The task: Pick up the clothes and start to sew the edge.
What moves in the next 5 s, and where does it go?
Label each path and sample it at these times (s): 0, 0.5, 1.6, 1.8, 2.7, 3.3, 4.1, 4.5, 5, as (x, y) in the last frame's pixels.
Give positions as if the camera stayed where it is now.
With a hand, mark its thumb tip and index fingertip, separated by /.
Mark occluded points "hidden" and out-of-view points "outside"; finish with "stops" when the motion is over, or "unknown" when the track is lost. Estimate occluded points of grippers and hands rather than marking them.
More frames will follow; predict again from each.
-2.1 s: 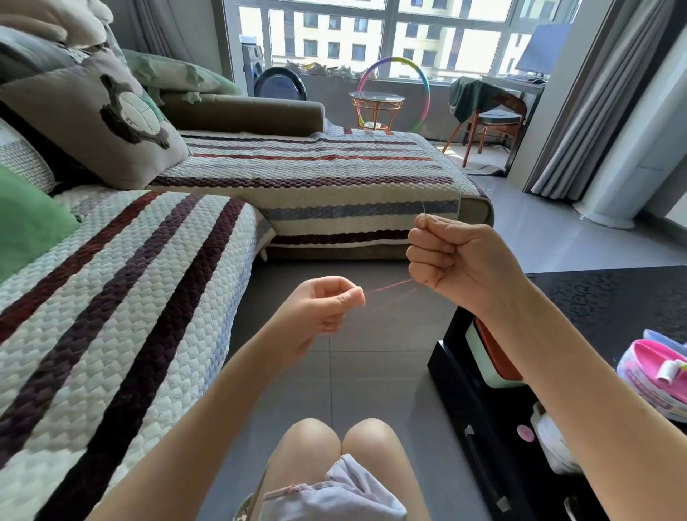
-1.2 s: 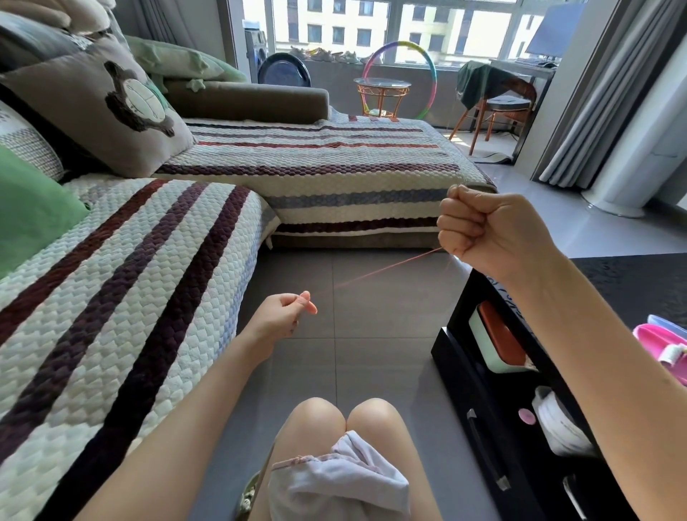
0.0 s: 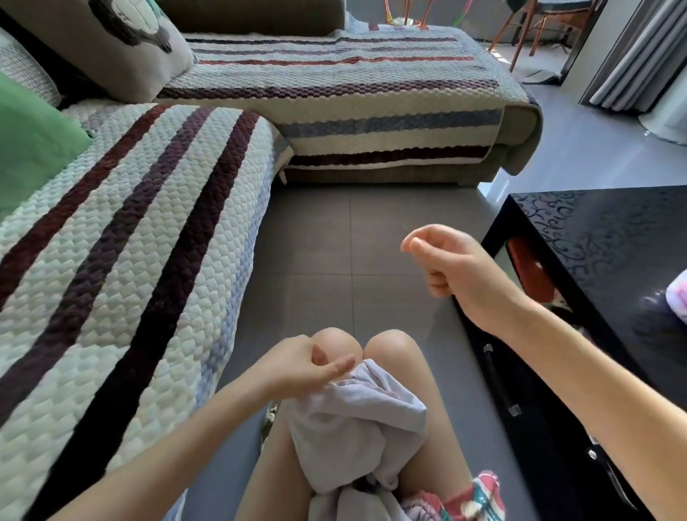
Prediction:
pale lavender garment with pink patterned trim: (360, 440) (361, 462) (357, 439) (355, 437) (355, 434) (358, 438) (362, 458) (369, 451) (368, 407)
sewing needle with red thread: (406, 238) (336, 377) (364, 369) (363, 369) (364, 377) (367, 367) (357, 375) (427, 307) (444, 257)
left hand: (359, 359)/(311, 380) (322, 405)/(314, 405) (353, 376)/(358, 373) (351, 374)/(359, 372) (359, 378)/(367, 376) (369, 377)/(371, 370) (375, 362)/(376, 370) (357, 352)/(365, 365) (352, 291)/(353, 293)
right hand: (412, 245)/(406, 254) (331, 383)/(329, 390) (375, 365)/(370, 369) (374, 364)/(369, 372) (366, 372)/(364, 385) (373, 371)/(364, 377) (377, 367)/(361, 373) (427, 315)/(417, 325) (450, 269)/(440, 281)

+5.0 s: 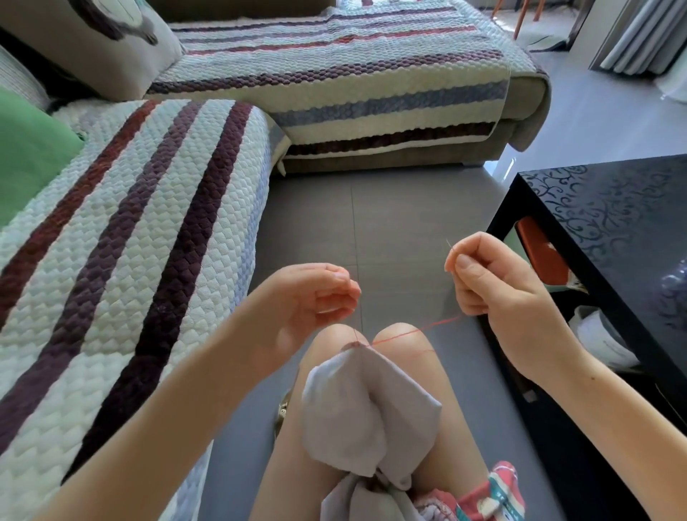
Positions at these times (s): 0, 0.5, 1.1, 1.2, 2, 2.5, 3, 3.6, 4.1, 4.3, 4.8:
pale lavender garment with pink patterned trim: (370, 430) (370, 430) (370, 430) (375, 424) (367, 419) (370, 427) (353, 435) (331, 456) (349, 444) (339, 454) (335, 460)
sewing needle with red thread: (451, 247) (358, 251) (432, 209) (442, 194) (501, 247) (401, 311) (365, 350) (363, 361) (420, 297) (415, 305) (370, 344)
left hand: (353, 290)/(353, 293) (385, 207)/(408, 220) (363, 294)/(367, 281) (382, 342)/(374, 334) (346, 339)/(345, 349) (349, 354)/(348, 364) (345, 348)/(346, 359) (310, 285)/(364, 356) (301, 299)/(329, 326) (306, 283)/(316, 297) (311, 253)/(358, 321)
right hand: (458, 261)/(448, 274) (373, 259)/(367, 270) (423, 219)/(407, 246) (435, 207)/(416, 236) (501, 249)/(503, 250) (406, 315)/(397, 314) (368, 347)/(380, 360) (361, 366)/(385, 383) (395, 331)/(440, 339) (390, 329)/(435, 344) (350, 356)/(390, 382)

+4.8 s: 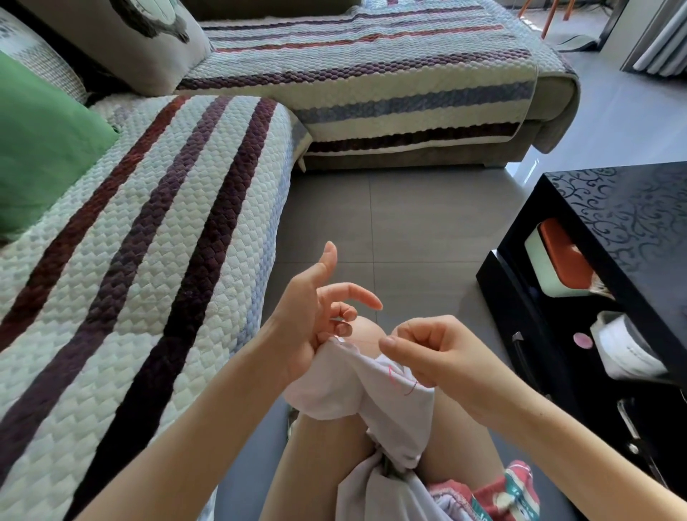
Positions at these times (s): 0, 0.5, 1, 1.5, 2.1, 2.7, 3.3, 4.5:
pale lavender garment with pink patterned trim: (376, 421) (378, 430) (391, 438) (384, 427) (374, 438) (379, 445) (380, 420) (377, 393)
sewing needle with red thread: (395, 332) (458, 263) (557, 205) (604, 144) (374, 349) (383, 363) (407, 211) (376, 242)
left hand: (340, 242)/(382, 310) (361, 330)/(387, 336) (373, 368)/(363, 351) (362, 352)/(361, 356) (377, 362)/(382, 363) (380, 371)/(382, 376) (390, 355)/(386, 357) (349, 312)/(351, 320)
right hand: (376, 341)/(412, 370) (424, 280)/(470, 300) (509, 212)/(576, 247) (538, 158)/(590, 193) (366, 354)/(368, 357) (390, 358)/(404, 375) (422, 220)/(410, 226) (378, 249)/(380, 250)

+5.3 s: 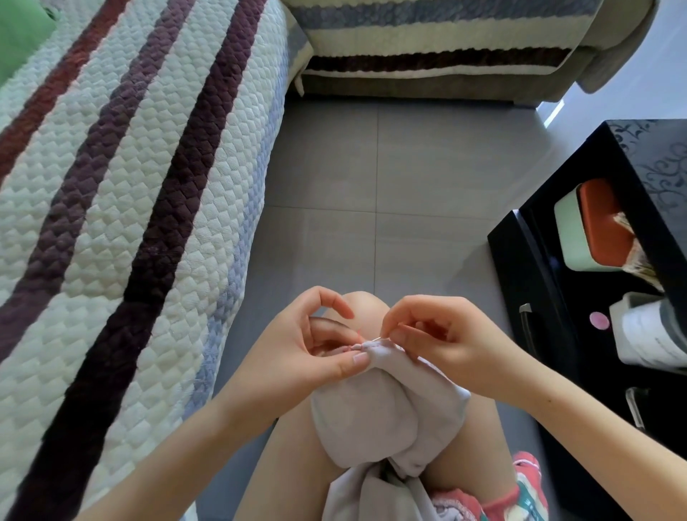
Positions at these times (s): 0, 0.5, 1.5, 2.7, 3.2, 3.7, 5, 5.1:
pale lavender garment with pink patterned trim: (386, 430) (384, 431) (383, 437) (384, 442) (389, 444) (396, 466) (401, 430) (401, 430)
sewing needle with red thread: (381, 339) (380, 347) (388, 354) (391, 358) (397, 354) (387, 358) (626, 266) outside
left hand: (370, 358)/(353, 318) (366, 355)/(354, 321) (370, 365)/(353, 324) (376, 366)/(350, 330) (389, 366)/(358, 328) (405, 371)/(358, 331) (379, 315)/(375, 279) (365, 285)/(370, 244)
right hand: (390, 332)/(380, 336) (382, 341)/(382, 348) (395, 356)/(393, 361) (395, 357)/(391, 365) (406, 351)/(407, 358) (411, 366)/(402, 346) (668, 280)/(600, 286) outside/(658, 257)

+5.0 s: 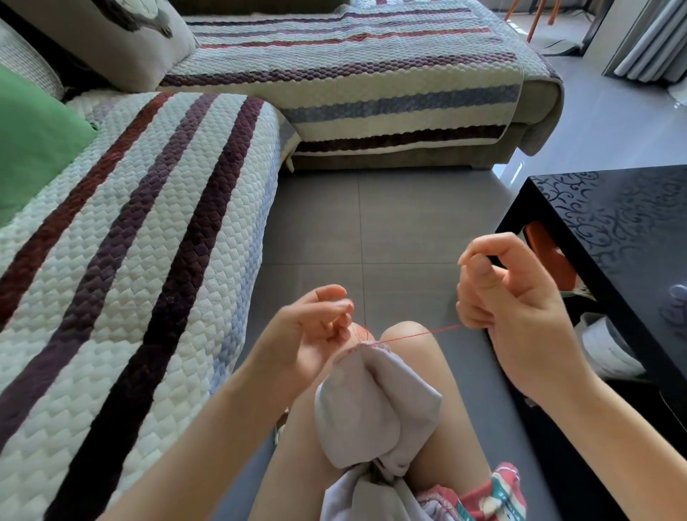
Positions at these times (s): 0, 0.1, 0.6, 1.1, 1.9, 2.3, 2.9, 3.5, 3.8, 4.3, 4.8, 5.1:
pale lavender garment with pink patterned trim: (376, 430) (376, 430) (376, 430) (376, 430) (376, 430) (376, 430) (376, 430) (372, 406) (376, 417) (372, 414) stops
sewing needle with red thread: (468, 252) (492, 230) (518, 174) (498, 183) (462, 190) (445, 203) (348, 300) (409, 235) (484, 204) (428, 286) (385, 350) (426, 291)
left hand: (348, 313)/(345, 291) (334, 289)/(337, 263) (332, 172)/(322, 184) (315, 244)/(307, 235) (341, 347)/(340, 351) (352, 309)/(347, 314) (353, 261)/(342, 274) (353, 318)/(307, 351) (352, 346)/(345, 363) (349, 343)/(357, 349) stops
right hand: (480, 254)/(465, 268) (502, 233)/(489, 247) (521, 177)/(514, 196) (506, 192)/(499, 212) (475, 199)/(464, 214) (453, 204)/(447, 225) (356, 306)/(352, 312) (407, 237)/(403, 247) (487, 204)/(485, 207) (429, 288)/(424, 281) (384, 345)/(379, 354) (420, 292)/(419, 297)

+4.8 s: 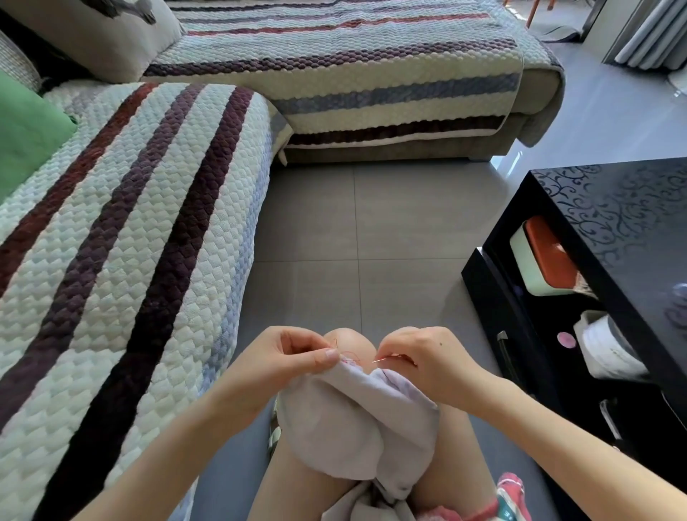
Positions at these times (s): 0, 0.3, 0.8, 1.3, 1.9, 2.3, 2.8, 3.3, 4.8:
pale lavender garment with pink patterned trim: (361, 438) (363, 438) (368, 450) (366, 453) (365, 457) (367, 458) (366, 459) (367, 460) (378, 468)
sewing needle with red thread: (380, 360) (424, 297) (467, 225) (402, 276) (363, 363) (367, 372) (367, 375) (369, 377) (423, 331)
left hand: (342, 357)/(347, 364) (342, 355)/(350, 366) (357, 376)/(357, 379) (357, 382)/(365, 379) (356, 379)/(368, 374) (352, 379)/(365, 377) (354, 382)/(366, 379) (362, 383)/(372, 388) (375, 364)/(385, 374)
right hand: (379, 355)/(374, 364) (417, 298)/(416, 303) (434, 234)/(431, 242) (399, 284)/(386, 244) (372, 360)/(382, 371) (380, 369)/(384, 378) (375, 375)/(381, 381) (373, 380)/(385, 383) (421, 326)/(418, 343)

